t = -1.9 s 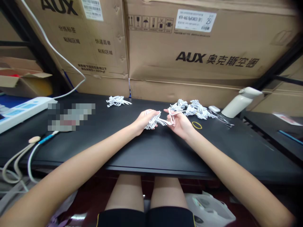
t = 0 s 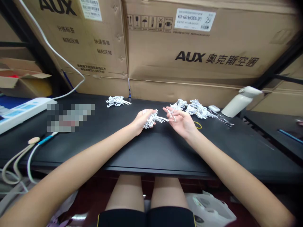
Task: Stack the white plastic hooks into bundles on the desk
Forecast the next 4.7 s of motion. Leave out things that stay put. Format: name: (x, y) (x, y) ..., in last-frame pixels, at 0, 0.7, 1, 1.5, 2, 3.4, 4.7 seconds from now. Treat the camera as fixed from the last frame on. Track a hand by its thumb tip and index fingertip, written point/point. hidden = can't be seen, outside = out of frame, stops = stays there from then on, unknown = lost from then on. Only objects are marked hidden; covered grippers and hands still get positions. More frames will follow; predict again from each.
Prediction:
single white plastic hook: (172, 115) (174, 115) (170, 118) (166, 118) (171, 115) (169, 114) (165, 118)
left hand: (158, 111)/(155, 114) (157, 111)/(154, 114) (156, 110)/(154, 113) (155, 108)/(153, 111) (151, 106)/(150, 109) (154, 107)/(151, 109) (164, 119)/(162, 116)
right hand: (172, 115)/(170, 107) (176, 105)/(167, 107) (170, 106)/(162, 109) (167, 109)/(159, 109) (168, 110)/(164, 108) (168, 108)/(165, 114) (164, 112)/(160, 115)

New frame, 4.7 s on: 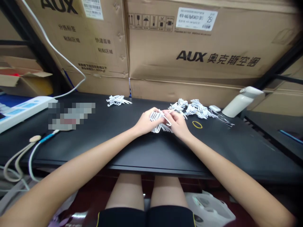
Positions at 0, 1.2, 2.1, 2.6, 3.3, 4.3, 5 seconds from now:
bundle of white plastic hooks: (157, 122) (152, 117) (152, 116) (152, 116) (153, 116) stops
single white plastic hook: (165, 118) (163, 118) (159, 115) (158, 114) (157, 116) hidden hidden
left hand: (165, 118)/(162, 116) (159, 109)/(156, 110) (158, 107)/(155, 109) (157, 106)/(154, 108) (160, 108)/(156, 109) (163, 112)/(159, 111) (163, 112)/(158, 111)
right hand: (165, 112)/(161, 115) (162, 113)/(161, 117) (159, 118)/(162, 115) (160, 117)/(161, 116) (161, 120)/(158, 118) (160, 122)/(158, 122) (160, 121)/(158, 122)

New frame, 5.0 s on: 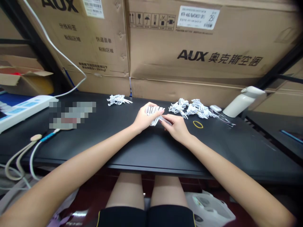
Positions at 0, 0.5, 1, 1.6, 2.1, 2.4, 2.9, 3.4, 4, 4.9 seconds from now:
right hand: (161, 121)/(158, 121) (161, 122)/(159, 122) (161, 122)/(158, 122) (160, 126)/(159, 127) (159, 126)/(160, 128) (159, 125)/(160, 128) (160, 124)/(161, 129) (160, 124)/(161, 130) (160, 124)/(161, 130) (159, 126)/(164, 131)

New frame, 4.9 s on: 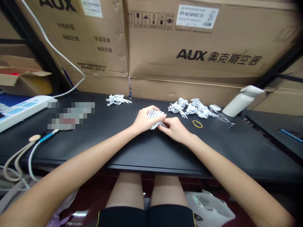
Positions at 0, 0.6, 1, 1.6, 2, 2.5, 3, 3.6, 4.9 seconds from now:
left hand: (165, 117)/(160, 115) (166, 117)/(160, 115) (165, 117)/(161, 115) (166, 119)/(162, 116) (165, 117)/(161, 116) (164, 117)/(161, 116) (164, 117)/(161, 116) (165, 119)/(161, 116) (160, 109)/(155, 110)

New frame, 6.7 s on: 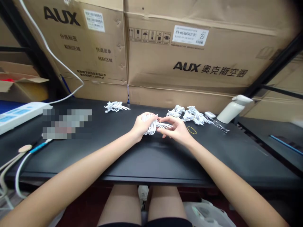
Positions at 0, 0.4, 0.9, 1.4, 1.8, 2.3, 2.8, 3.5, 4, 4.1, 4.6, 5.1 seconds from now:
bundle of white plastic hooks: (152, 124) (153, 125) (152, 124) (147, 119) (148, 120) (149, 121) (149, 121) (149, 119) (148, 121) stops
yellow rubber band: hidden hidden hidden (152, 124) (156, 127) (154, 123) (154, 121) (154, 124) (153, 121) (154, 123) (157, 126) (159, 127)
left hand: (158, 116)/(156, 117) (163, 118)/(159, 117) (158, 115)/(155, 114) (150, 109)/(147, 111) (150, 109)/(151, 114) (151, 110)/(151, 115) (153, 111)/(152, 115) (152, 107)/(152, 110) (153, 109)/(153, 115) (154, 109)/(153, 116) (157, 112)/(155, 118) (157, 112)/(153, 116)
right hand: (159, 130)/(160, 124) (158, 130)/(161, 125) (156, 129)/(163, 124) (154, 131)/(157, 132) (158, 124)/(161, 125) (156, 129)/(154, 126) (157, 126)/(155, 126) (155, 131)/(154, 130) (157, 134)/(154, 134) (156, 136)/(154, 136) (158, 136)/(156, 136) (167, 134)/(157, 121)

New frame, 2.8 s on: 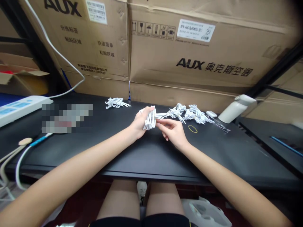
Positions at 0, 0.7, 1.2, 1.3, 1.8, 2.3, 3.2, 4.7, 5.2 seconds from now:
bundle of white plastic hooks: (150, 118) (150, 116) (150, 118) (150, 118) (153, 121) (151, 119) (153, 122) (156, 123) (153, 119)
yellow rubber band: (156, 118) (155, 121) (154, 118) (155, 120) (159, 123) (161, 124) (161, 131) (160, 127) (156, 131)
left hand: (155, 108)/(153, 112) (153, 104)/(153, 107) (155, 106)/(154, 112) (155, 106)/(155, 113) (159, 109)/(156, 115) (158, 109)/(154, 113) (160, 113)/(155, 115) (163, 115)/(158, 117) (159, 109)/(155, 113)
right hand: (158, 124)/(156, 123) (156, 128)/(155, 127) (158, 131)/(155, 131) (157, 133)/(155, 134) (159, 133)/(157, 134) (169, 131)/(159, 118) (173, 132)/(151, 123) (160, 150)/(161, 157) (156, 139)/(154, 140)

